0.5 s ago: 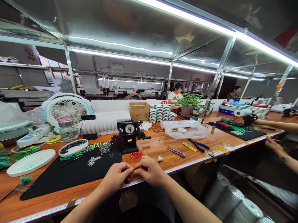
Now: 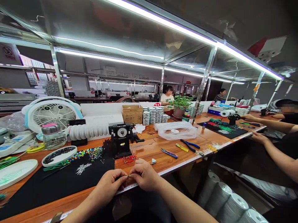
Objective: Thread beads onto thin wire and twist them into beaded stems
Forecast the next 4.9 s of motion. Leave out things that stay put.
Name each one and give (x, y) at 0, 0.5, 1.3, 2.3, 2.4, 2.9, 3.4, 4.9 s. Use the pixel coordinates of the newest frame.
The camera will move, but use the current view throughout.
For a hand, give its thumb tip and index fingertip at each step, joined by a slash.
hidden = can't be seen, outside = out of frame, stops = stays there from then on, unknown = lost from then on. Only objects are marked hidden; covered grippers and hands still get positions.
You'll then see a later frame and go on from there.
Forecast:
thin dark wire stem with green beads: (128, 178) (128, 179) hidden (130, 184) (130, 184) (117, 183) (110, 183) (106, 182)
left hand: (130, 176)/(127, 185) (128, 179)/(125, 187) (145, 186)/(147, 191) (117, 187)/(117, 189) (114, 187)/(113, 190) (109, 183)/(103, 191) (107, 181)/(102, 188) (105, 178)/(103, 186)
right hand: (131, 176)/(132, 180) (132, 177)/(133, 181) (134, 182)/(135, 180) outside outside (115, 190)/(117, 193) (115, 182)/(114, 185) (109, 186)/(107, 191)

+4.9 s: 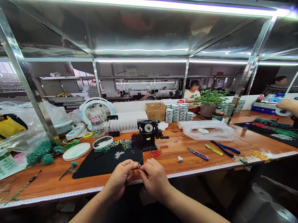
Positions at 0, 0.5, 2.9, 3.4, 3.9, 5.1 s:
thin dark wire stem with green beads: (139, 166) (142, 165) (146, 174) (145, 174) (145, 175) (137, 165)
left hand: (138, 163)/(137, 168) (139, 171)/(144, 170) (138, 166)/(137, 171) (138, 165)/(138, 172) (139, 164)/(138, 168) (135, 163)/(135, 167)
right hand: (141, 170)/(140, 174) (140, 158)/(139, 161) unknown

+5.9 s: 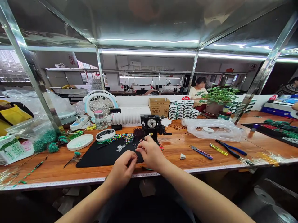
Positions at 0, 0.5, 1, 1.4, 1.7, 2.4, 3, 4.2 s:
thin dark wire stem with green beads: (143, 167) (135, 151) (142, 167) (137, 159) (143, 169) (145, 167) (143, 169) (145, 169)
left hand: (137, 160)/(137, 162) (135, 159)/(137, 160) (135, 157)/(135, 160) (136, 158)/(135, 161) (138, 157)/(143, 158) (145, 154)/(146, 157) (147, 160)/(147, 162) (146, 157)/(145, 161)
right hand: (139, 149)/(138, 151) (140, 160)/(133, 162) (141, 148)/(138, 151) (140, 165)/(136, 167) (145, 153)/(141, 157) (147, 149)/(147, 152) (148, 157)/(148, 159) (146, 153)/(146, 156)

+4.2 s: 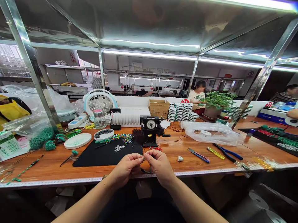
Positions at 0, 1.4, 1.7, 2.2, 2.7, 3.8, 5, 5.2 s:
thin dark wire stem with green beads: (143, 170) (144, 170) (144, 170) (144, 171) (144, 171) (147, 169) (136, 184) (136, 186)
left hand: (144, 158)/(143, 162) (144, 157)/(143, 162) (144, 157)/(143, 162) (145, 161)/(145, 163) (147, 162)/(145, 165) (144, 156)/(141, 160) (137, 176)/(134, 183) (137, 176)/(134, 182)
right hand: (144, 154)/(145, 157) (147, 160)/(149, 161) (147, 161)/(149, 162) (148, 163)/(150, 165) (148, 164)/(150, 164) (144, 152)/(145, 153) (133, 177)/(139, 176) (134, 177)/(140, 177)

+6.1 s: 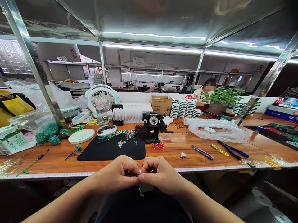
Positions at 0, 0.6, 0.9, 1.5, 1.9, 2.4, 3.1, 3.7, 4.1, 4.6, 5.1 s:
thin dark wire stem with green beads: (140, 187) (141, 186) (140, 183) (141, 180) (140, 184) (143, 187) (140, 187) (142, 186) stops
left hand: (143, 179)/(137, 185) (140, 175)/(138, 177) (139, 171)/(140, 173) (138, 173)/(140, 178) (134, 177)/(139, 179) (138, 179)/(139, 187) (142, 171)/(135, 185) (143, 174)/(136, 187) (142, 172)/(135, 188) (141, 174)/(136, 188) (142, 174)/(137, 189)
right hand: (140, 178)/(143, 178) (141, 179)/(141, 180) (143, 174)/(142, 181) (146, 175)/(141, 177) (143, 178)/(141, 185) (143, 178)/(143, 186) (145, 181)/(144, 188) (146, 184)/(145, 190) (147, 183)/(145, 191) (146, 182)/(144, 189) (145, 182)/(142, 189)

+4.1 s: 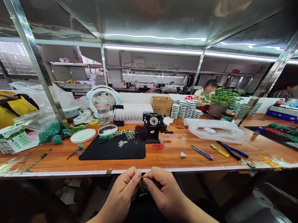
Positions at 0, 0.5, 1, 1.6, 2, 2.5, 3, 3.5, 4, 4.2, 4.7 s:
thin dark wire stem with green beads: (142, 185) (142, 184) (143, 184) (144, 185) (144, 184) (144, 184) (145, 184) (145, 186) (145, 185) (144, 176) (145, 178)
right hand: (147, 181)/(145, 189) (146, 180)/(144, 187) (145, 180)/(142, 187) (146, 178)/(143, 185) (146, 179)/(143, 187) (147, 178)/(143, 185) (146, 177)/(141, 184) (146, 178)/(143, 185) (148, 178)/(145, 184) (147, 178)/(145, 185) (148, 176)/(144, 182)

